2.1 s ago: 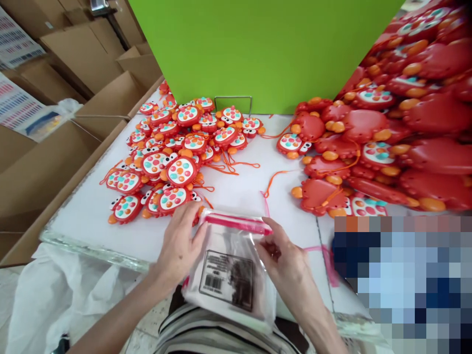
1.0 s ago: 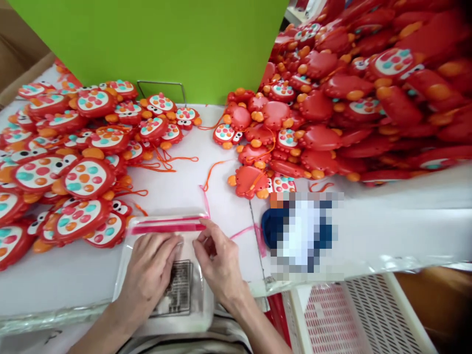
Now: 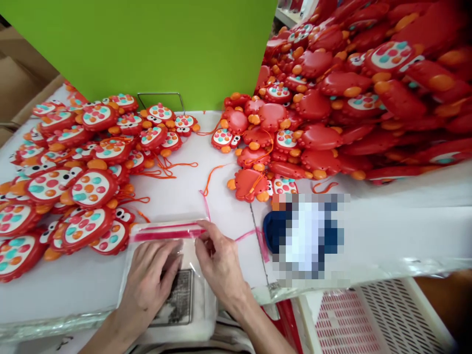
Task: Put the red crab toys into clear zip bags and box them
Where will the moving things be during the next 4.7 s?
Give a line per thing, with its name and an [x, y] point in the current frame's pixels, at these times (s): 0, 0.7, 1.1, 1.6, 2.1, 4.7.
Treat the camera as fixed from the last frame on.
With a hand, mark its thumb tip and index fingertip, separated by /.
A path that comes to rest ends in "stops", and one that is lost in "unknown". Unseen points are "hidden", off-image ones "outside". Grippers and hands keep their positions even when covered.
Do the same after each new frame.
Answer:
red crab toy: [249, 185] [249, 185] [243, 184] [235, 187] [206, 193] [165, 266]
right hand: [201, 240]/[195, 223] [232, 196]/[237, 184] [249, 189]/[258, 173] [229, 185]/[246, 175] [207, 199]/[207, 185] [179, 259]/[173, 239]

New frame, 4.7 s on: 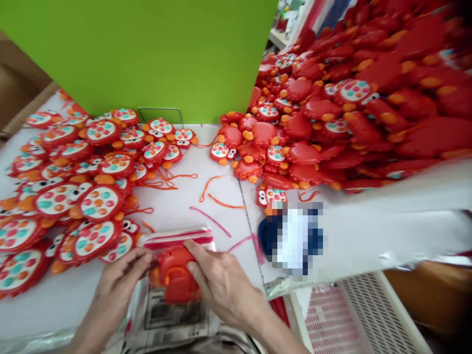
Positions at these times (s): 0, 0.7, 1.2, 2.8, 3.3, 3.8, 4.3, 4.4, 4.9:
red crab toy: [177, 273] [166, 319] [171, 318] [156, 301] hidden hidden hidden hidden hidden
red crab toy: [100, 203] [100, 203] [100, 203] [100, 203] [100, 203] [93, 179] [179, 220] [177, 222] [182, 227]
clear zip bag: hidden [163, 309] [170, 309] [154, 299] hidden hidden hidden hidden hidden
right hand: [192, 266]/[183, 249] [167, 267]/[162, 267] [170, 249]/[171, 254] [205, 246]/[199, 260] [115, 211]/[84, 205] [107, 197]/[109, 174] [186, 225]/[191, 210] [185, 225]/[190, 209] [195, 226]/[197, 211]

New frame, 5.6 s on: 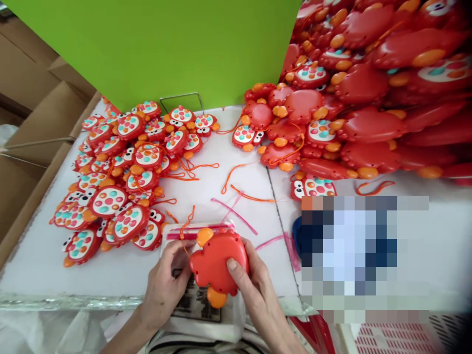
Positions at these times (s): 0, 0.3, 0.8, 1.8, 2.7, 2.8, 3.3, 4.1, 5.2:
red crab toy: [219, 262] [218, 279] [194, 257] [180, 275] [192, 264] [192, 263] [179, 284] [170, 323] [169, 313]
clear zip bag: hidden hidden hidden hidden hidden hidden [191, 293] [175, 310] [176, 302]
thin pink plastic strip: [236, 213] [236, 213] [236, 213] [241, 219] [260, 208] stops
left hand: [188, 259]/[188, 244] [190, 257]/[195, 243] [183, 267]/[197, 258] [220, 209]/[220, 213] [145, 219]/[155, 218] [147, 241]/[158, 237] [166, 243]/[168, 255] [166, 242]/[169, 250] [169, 257]/[179, 261]
right hand: [232, 260]/[234, 237] [232, 275]/[237, 251] [207, 276]/[206, 243] [187, 295]/[184, 257] [206, 279]/[205, 244] [208, 280]/[213, 239] [201, 272]/[195, 243] [188, 282]/[186, 296] [206, 232]/[204, 235]

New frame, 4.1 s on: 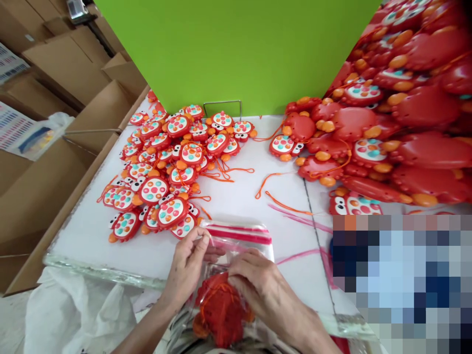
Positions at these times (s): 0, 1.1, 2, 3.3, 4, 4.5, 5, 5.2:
red crab toy: [222, 310] [223, 300] [215, 298] [217, 285] [213, 282] [199, 282] [20, 185] hidden
red crab toy: [170, 211] [170, 211] [170, 211] [170, 211] [170, 211] [170, 211] [170, 211] [173, 199]
clear zip bag: [220, 300] [222, 292] [215, 290] [217, 280] [211, 280] [198, 282] [20, 185] hidden
left hand: [211, 235]/[211, 243] [213, 250]/[220, 254] [206, 251]/[216, 243] [194, 246]/[196, 246] [190, 247]/[193, 248] [161, 260]/[145, 272] unknown
right hand: [232, 276]/[231, 288] [250, 232]/[246, 234] [220, 242]/[219, 247] [326, 220]/[365, 191] [241, 246]/[242, 252] [249, 247]/[241, 257] [173, 222]/[155, 209] [176, 208]/[168, 191]

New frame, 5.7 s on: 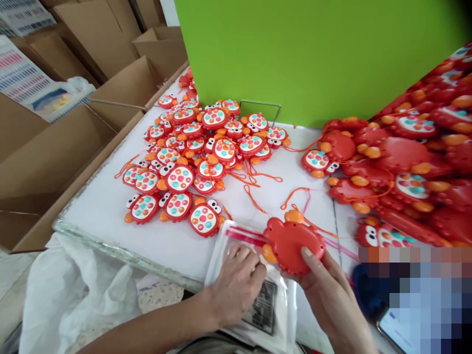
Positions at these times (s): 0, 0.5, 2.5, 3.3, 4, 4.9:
red crab toy: [294, 246] [291, 294] [262, 320] [266, 329] [258, 302] [248, 296]
clear zip bag: hidden hidden [249, 301] [260, 314] [254, 292] [244, 293]
left hand: [262, 275]/[264, 272] [253, 263]/[266, 254] [250, 243]/[240, 241] [245, 259]/[253, 265] [229, 249]/[233, 254] [213, 256]/[205, 265]
right hand: [303, 246]/[297, 232] [307, 302]/[291, 277] [265, 278]/[266, 281] [248, 258]/[242, 260] [381, 250]/[383, 257] [294, 257]/[284, 268]

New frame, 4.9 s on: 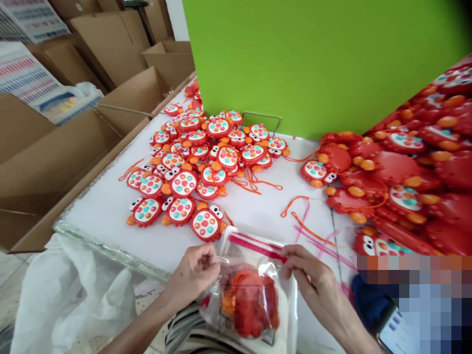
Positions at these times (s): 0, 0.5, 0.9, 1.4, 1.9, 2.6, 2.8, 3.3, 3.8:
red crab toy: [249, 300] [56, 145] hidden hidden hidden hidden hidden hidden hidden
red crab toy: [206, 223] [207, 215] [265, 202] [323, 224] [314, 269] [270, 260] [271, 265] [265, 270] [248, 309]
clear zip bag: [245, 297] [56, 145] hidden hidden hidden hidden hidden hidden hidden
clear zip bag: hidden hidden hidden hidden hidden hidden [255, 301] [251, 298] [245, 303]
left hand: [215, 260]/[207, 269] [187, 281]/[195, 287] [259, 281]/[268, 267] [257, 273]/[264, 275] [250, 271]/[258, 240] [258, 284]/[267, 286] [242, 270]/[251, 276] [238, 246]/[238, 255] [243, 248]/[240, 259]
right hand: [293, 263]/[284, 274] [202, 241]/[190, 216] [266, 201]/[262, 188] [345, 228]/[342, 207] [333, 276]/[325, 248] [284, 282]/[283, 248] [287, 285]/[288, 250] [288, 281]/[277, 251] [255, 288]/[248, 296]

